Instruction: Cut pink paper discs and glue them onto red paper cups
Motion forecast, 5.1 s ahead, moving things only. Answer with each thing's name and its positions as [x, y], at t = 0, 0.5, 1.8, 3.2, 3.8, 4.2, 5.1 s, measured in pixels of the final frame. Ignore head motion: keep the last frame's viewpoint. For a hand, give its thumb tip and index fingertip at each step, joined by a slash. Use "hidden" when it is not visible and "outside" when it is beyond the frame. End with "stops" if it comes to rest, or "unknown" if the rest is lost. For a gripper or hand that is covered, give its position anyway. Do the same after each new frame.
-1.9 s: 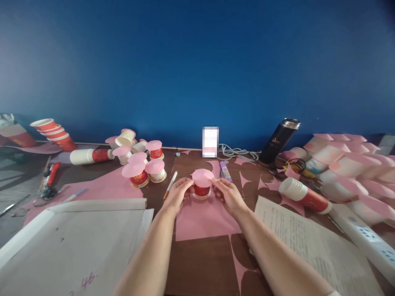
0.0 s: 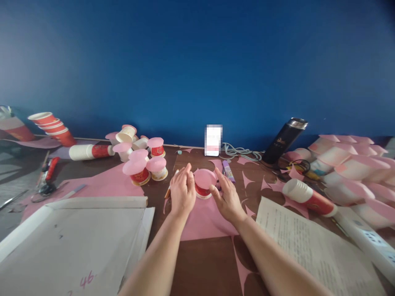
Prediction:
left hand: [192, 175]/[192, 164] [194, 174]/[193, 169] [203, 180]/[206, 174] [200, 178]/[204, 172] [197, 177]/[201, 168] [200, 179]/[203, 171] [198, 178]/[198, 168]
right hand: [211, 187]/[215, 168] [214, 184]/[218, 169] [207, 184]/[209, 170] [205, 185]/[207, 172] [213, 184]/[213, 169] [211, 186]/[210, 173] [212, 183]/[214, 168]

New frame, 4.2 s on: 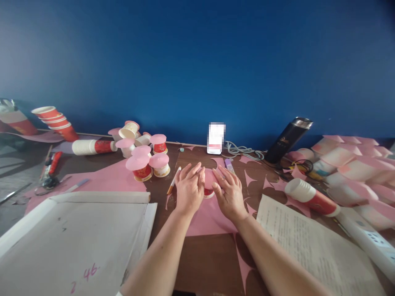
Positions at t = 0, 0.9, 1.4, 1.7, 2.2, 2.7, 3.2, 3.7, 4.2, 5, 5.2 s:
left hand: [203, 176]/[206, 167] [201, 174]/[201, 164] [202, 175]/[200, 164] [192, 168]/[191, 167] [205, 176]/[204, 176] [209, 182]/[207, 177] [206, 177]/[206, 178] [206, 177]/[206, 178] [198, 170]/[199, 169] [207, 179]/[213, 174] [207, 179]/[212, 173]
right hand: [214, 183]/[213, 170] [215, 180]/[217, 165] [211, 180]/[217, 165] [220, 179]/[227, 163] [220, 177]/[215, 172] [214, 182]/[215, 173] [222, 177]/[218, 173] [221, 179]/[218, 174] [229, 177]/[228, 169] [213, 186]/[213, 171] [213, 187]/[214, 171]

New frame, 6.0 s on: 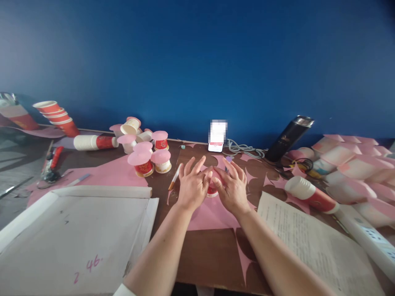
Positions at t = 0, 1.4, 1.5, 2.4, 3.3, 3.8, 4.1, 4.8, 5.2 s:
left hand: [210, 174]/[214, 167] [207, 174]/[209, 162] [203, 170]/[201, 157] [212, 179]/[204, 163] [207, 175]/[205, 165] [206, 170]/[204, 166] [204, 169]/[201, 162] [211, 173]/[214, 168] [207, 174]/[210, 163]
right hand: [214, 178]/[214, 168] [216, 180]/[219, 164] [223, 177]/[227, 162] [220, 179]/[222, 167] [222, 177]/[223, 166] [223, 171]/[224, 163] [223, 171]/[225, 162] [218, 176]/[214, 169] [219, 179]/[218, 166]

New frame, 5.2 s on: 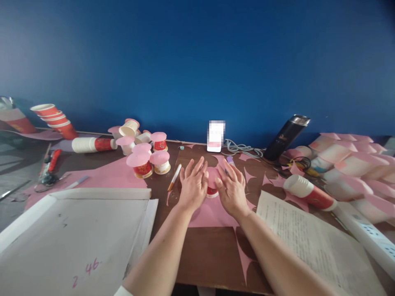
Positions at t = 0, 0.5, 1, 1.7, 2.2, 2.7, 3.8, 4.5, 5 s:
red paper cup with pink disc on top: [212, 181] [213, 182] [213, 180] [208, 172] [209, 172] [213, 173] [219, 173] stops
left hand: [206, 174]/[208, 162] [206, 173]/[200, 155] [209, 176]/[203, 157] [208, 176]/[202, 160] [209, 178]/[202, 160] [213, 180]/[202, 163] [213, 176]/[202, 158] [216, 180]/[204, 157] [215, 181]/[202, 157]
right hand: [218, 179]/[217, 165] [228, 177]/[234, 158] [219, 180]/[220, 164] [239, 172]/[239, 163] [236, 174]/[234, 162] [225, 184]/[222, 162] [225, 182]/[223, 162] [224, 188]/[225, 162] [228, 177]/[227, 164]

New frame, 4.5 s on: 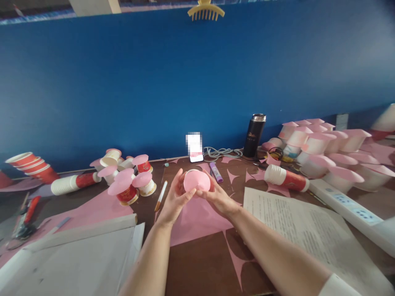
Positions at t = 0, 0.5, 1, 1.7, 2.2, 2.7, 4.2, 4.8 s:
red paper cup with pink disc on top: [196, 181] [196, 182] [198, 186] [201, 191] [201, 192] [197, 188] [198, 195] [198, 195]
left hand: [193, 188]/[181, 169] [193, 189]/[180, 169] [190, 188]/[184, 172] [195, 193]/[189, 174] [197, 195]/[190, 174] [188, 187]/[185, 175] [194, 189]/[191, 177] [190, 186]/[188, 178]
right hand: [201, 193]/[203, 169] [206, 182]/[206, 170] [208, 180]/[208, 169] [205, 182]/[207, 169] [202, 185]/[208, 170] unknown

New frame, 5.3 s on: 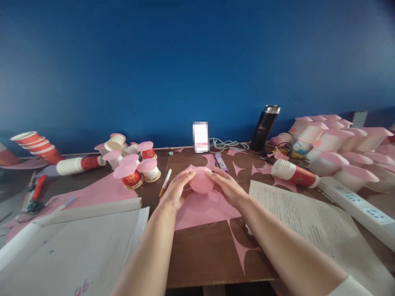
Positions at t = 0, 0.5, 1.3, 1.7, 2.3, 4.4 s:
red paper cup with pink disc on top: [201, 180] [198, 175] [200, 174] [201, 172] [203, 170] [85, 162]
left hand: [194, 171]/[195, 167] [190, 168]/[192, 167] [199, 172]/[196, 165] [202, 176]/[197, 164] [200, 175]/[197, 167] [110, 172]/[97, 165]
right hand: [209, 173]/[209, 165] [207, 175]/[209, 164] [204, 177]/[206, 163] [206, 177]/[207, 162] [206, 175]/[207, 163] [210, 176]/[204, 173]

